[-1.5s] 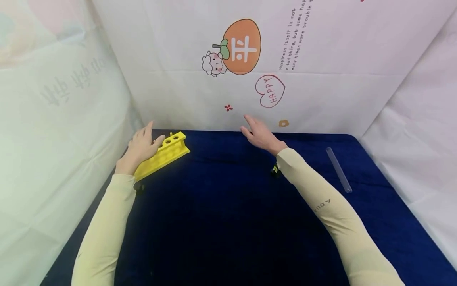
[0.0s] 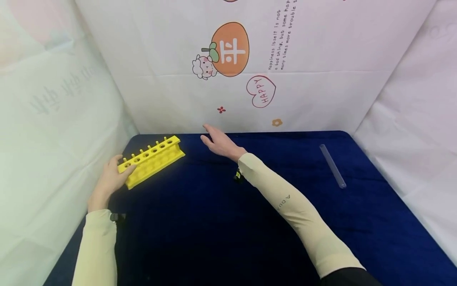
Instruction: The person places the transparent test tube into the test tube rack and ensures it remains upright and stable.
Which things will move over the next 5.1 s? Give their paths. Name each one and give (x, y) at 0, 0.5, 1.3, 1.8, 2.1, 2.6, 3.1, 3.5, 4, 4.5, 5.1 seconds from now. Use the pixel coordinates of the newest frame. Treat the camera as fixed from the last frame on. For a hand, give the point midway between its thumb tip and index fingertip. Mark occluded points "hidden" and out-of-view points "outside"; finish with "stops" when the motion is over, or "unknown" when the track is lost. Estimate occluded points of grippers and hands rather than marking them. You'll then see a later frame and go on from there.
right hand: (205, 130) (195, 137) (180, 141) (178, 143) (178, 143) (177, 144) (178, 144) (180, 143) (180, 144) (183, 144) (189, 144)

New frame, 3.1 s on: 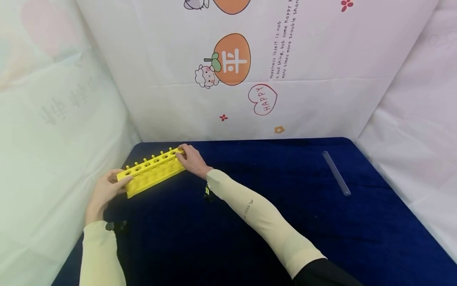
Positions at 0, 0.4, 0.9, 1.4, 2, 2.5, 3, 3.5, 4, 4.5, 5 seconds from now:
yellow test tube rack: (153, 171) (154, 169) (155, 168) (157, 167) (162, 166) (166, 165) (168, 164) (169, 164) (172, 163) stops
left hand: (134, 174) (134, 172) (133, 170) (133, 169) (139, 166) (141, 165) (143, 164) (145, 162) (148, 162) stops
right hand: (181, 151) (182, 150) (183, 151) (186, 151) (191, 151) (195, 151) (198, 150) (200, 150) (202, 150) stops

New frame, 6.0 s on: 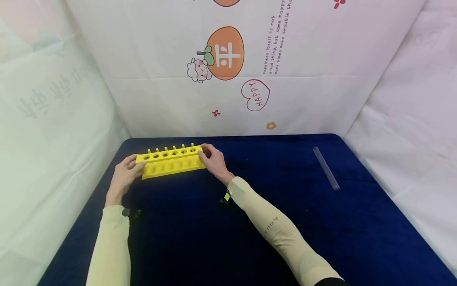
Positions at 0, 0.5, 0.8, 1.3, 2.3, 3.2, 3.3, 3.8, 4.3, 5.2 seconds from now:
yellow test tube rack: (171, 160) (174, 160) (175, 160) (177, 159) (179, 159) (181, 159) (181, 159) (182, 159) (184, 158) (187, 158)
left hand: (145, 157) (148, 156) (150, 156) (151, 156) (155, 155) (156, 156) (156, 155) (158, 154) (160, 154) (163, 153)
right hand: (203, 148) (205, 149) (207, 148) (208, 148) (211, 148) (212, 148) (212, 148) (214, 148) (216, 148) (219, 148)

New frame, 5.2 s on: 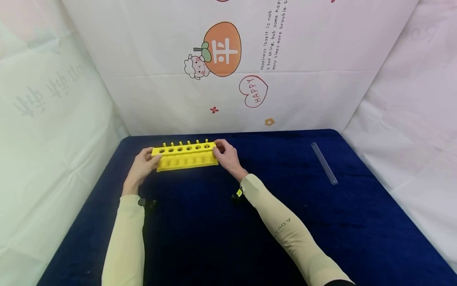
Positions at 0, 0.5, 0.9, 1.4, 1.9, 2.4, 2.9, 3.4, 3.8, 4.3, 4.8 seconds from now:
yellow test tube rack: (186, 156) (187, 156) (188, 155) (190, 156) (192, 156) (193, 155) (195, 156) (197, 155) (198, 156) (201, 155) (204, 155)
left hand: (161, 151) (163, 151) (165, 151) (166, 150) (168, 150) (171, 150) (172, 150) (174, 150) (175, 150) (179, 150) (182, 149)
right hand: (217, 145) (219, 145) (221, 145) (223, 145) (225, 145) (227, 145) (229, 145) (230, 146) (231, 146) (234, 146) (237, 146)

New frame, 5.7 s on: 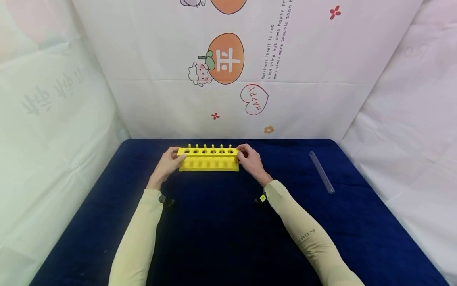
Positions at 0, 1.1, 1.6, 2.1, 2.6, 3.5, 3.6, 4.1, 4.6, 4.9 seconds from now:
yellow test tube rack: (208, 158) (212, 158) (214, 158) (217, 158) (219, 158) (222, 158) (223, 159) (225, 158) stops
left hand: (188, 151) (191, 150) (194, 151) (196, 151) (198, 150) (202, 151) (203, 151) (204, 151) stops
right hand: (242, 151) (245, 151) (247, 151) (249, 151) (252, 151) (256, 151) (256, 151) (258, 151) stops

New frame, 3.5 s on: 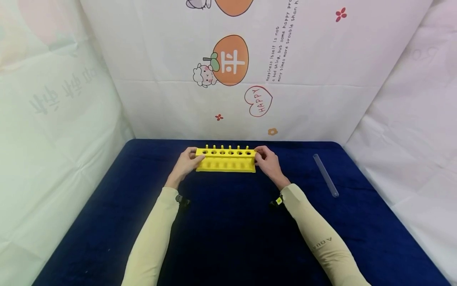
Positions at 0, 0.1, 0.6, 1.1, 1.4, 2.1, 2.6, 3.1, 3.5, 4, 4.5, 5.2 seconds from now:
yellow test tube rack: (226, 160) (226, 160) (228, 160) (229, 159) (231, 159) (234, 159) (236, 159) (240, 159) stops
left hand: (206, 152) (206, 152) (208, 152) (210, 152) (211, 152) (214, 152) (216, 152) (220, 152) stops
right hand: (259, 152) (260, 152) (261, 153) (263, 152) (264, 152) (267, 152) (270, 151) (273, 151) (275, 151) (275, 151) (277, 152) (285, 153)

